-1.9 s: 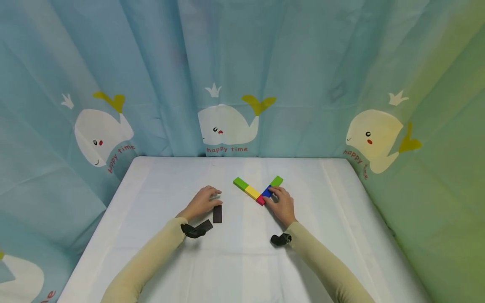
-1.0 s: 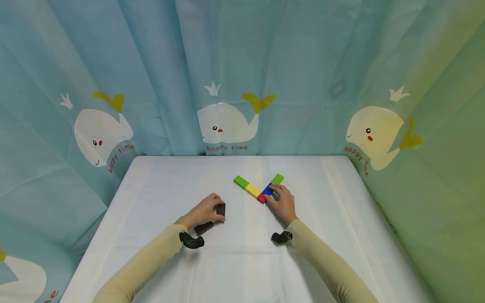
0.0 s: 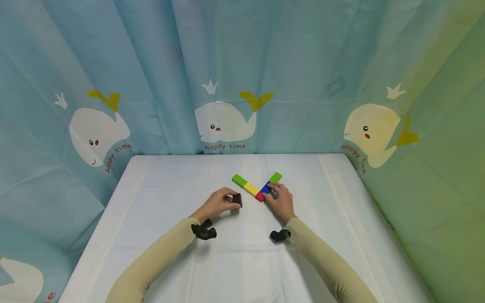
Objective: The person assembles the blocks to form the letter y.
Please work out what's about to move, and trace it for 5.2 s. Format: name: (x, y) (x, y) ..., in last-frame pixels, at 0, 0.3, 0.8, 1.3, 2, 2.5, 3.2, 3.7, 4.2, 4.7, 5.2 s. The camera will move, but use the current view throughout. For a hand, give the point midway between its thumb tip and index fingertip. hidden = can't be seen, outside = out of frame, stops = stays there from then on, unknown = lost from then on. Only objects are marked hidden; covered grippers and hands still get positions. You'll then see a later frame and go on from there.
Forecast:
dark brown rectangular block: (237, 201) (244, 202) (253, 203) stops
left hand: (249, 200) (256, 201) (263, 204) (262, 207) (262, 207) (263, 208) (263, 207) (263, 206) (263, 206) (250, 204) (222, 209)

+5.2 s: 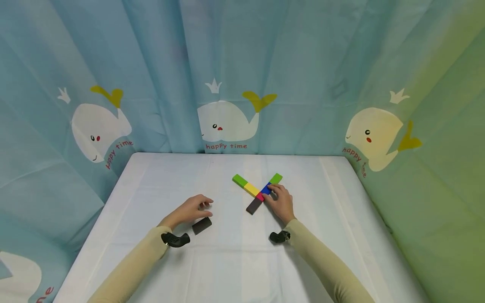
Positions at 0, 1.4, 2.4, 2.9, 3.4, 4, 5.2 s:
dark brown rectangular block: (202, 226) (217, 221) (235, 221) (239, 218) (243, 217) stops
left hand: (222, 209) (229, 221) (247, 218) (249, 217) (253, 217) (254, 216) (259, 214)

